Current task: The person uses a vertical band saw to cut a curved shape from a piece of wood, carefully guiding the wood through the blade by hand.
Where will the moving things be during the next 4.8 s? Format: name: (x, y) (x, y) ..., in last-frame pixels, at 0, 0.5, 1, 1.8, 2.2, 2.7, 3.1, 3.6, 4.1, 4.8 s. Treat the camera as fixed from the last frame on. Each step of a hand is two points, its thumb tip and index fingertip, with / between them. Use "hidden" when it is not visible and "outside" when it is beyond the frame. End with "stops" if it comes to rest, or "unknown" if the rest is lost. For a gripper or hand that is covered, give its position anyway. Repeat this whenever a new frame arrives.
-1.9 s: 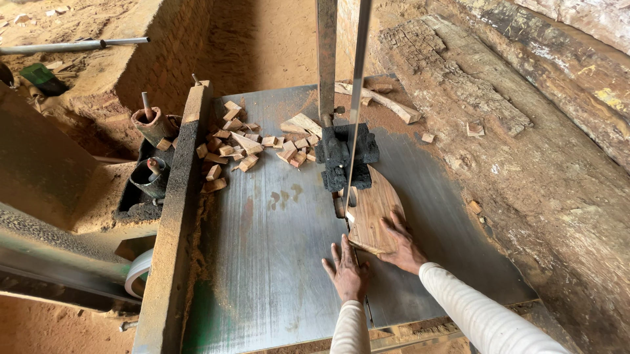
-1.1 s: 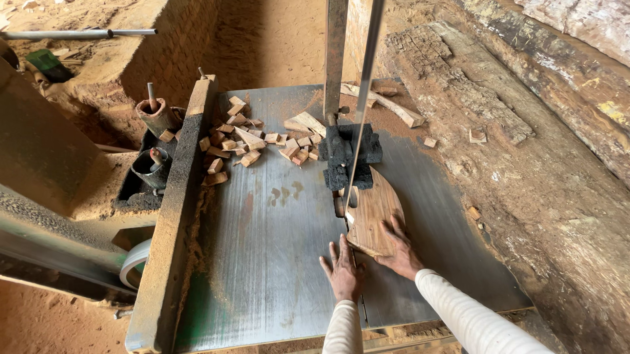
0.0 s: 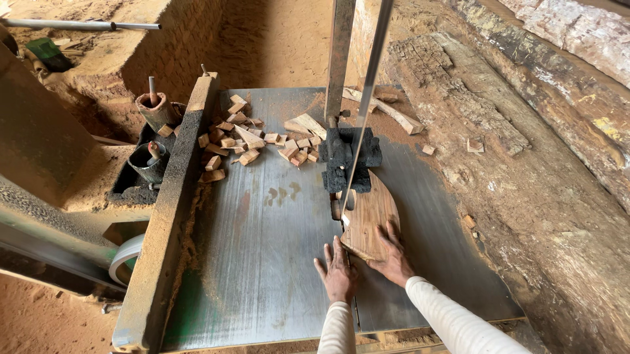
curved wooden piece: (372, 207) (372, 207) (372, 208) (371, 208) (370, 207) (369, 207) (370, 204) (374, 204) (399, 252) (378, 300)
left hand: (350, 268)/(334, 238) (349, 267)/(333, 237) (347, 265)/(331, 237) (347, 258)/(328, 236) (345, 257)/(327, 235) (344, 257)/(325, 235) (344, 255)/(325, 232) (348, 259)/(327, 232) (349, 278)/(335, 258) (330, 310)/(313, 301)
right hand: (371, 263)/(378, 225) (369, 263)/(378, 226) (367, 264)/(377, 227) (363, 263)/(375, 228) (361, 261)/(375, 228) (358, 260)/(374, 228) (357, 259)/(374, 227) (359, 259)/(379, 228) (356, 332)/(387, 288) (413, 322)/(399, 259)

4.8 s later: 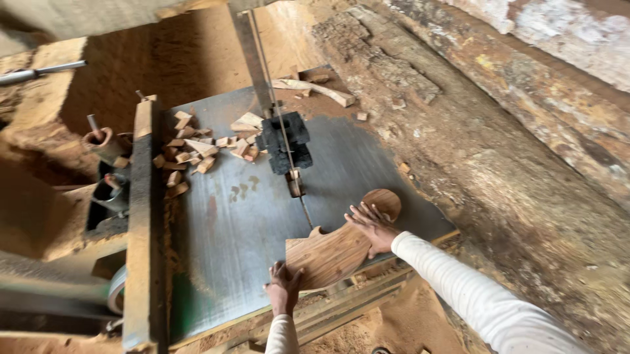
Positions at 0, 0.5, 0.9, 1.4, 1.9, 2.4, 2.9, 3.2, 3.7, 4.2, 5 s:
curved wooden piece: (340, 250) (328, 257) (291, 269) (288, 270) (288, 271) (292, 272) (295, 270) (296, 272) (299, 274) (298, 275) (291, 290)
left hand: (304, 269)/(290, 266) (304, 307)/(296, 304) (328, 310)/(323, 300) (329, 308)/(330, 300) (335, 312)/(330, 306) (339, 313)/(334, 313) (342, 309)/(326, 304) (329, 311)/(317, 303) (323, 310)/(322, 306) (324, 309)/(318, 304) (289, 296)/(270, 297)
right hand: (369, 258)/(347, 213) (350, 284)/(338, 231) (329, 291)/(329, 260) (369, 301)/(364, 293) (370, 302)/(369, 305) (361, 299)/(360, 281) (361, 298)/(357, 297) (357, 307)/(358, 308) (352, 315)/(347, 313) (351, 317)/(350, 315) (353, 344)/(364, 319)

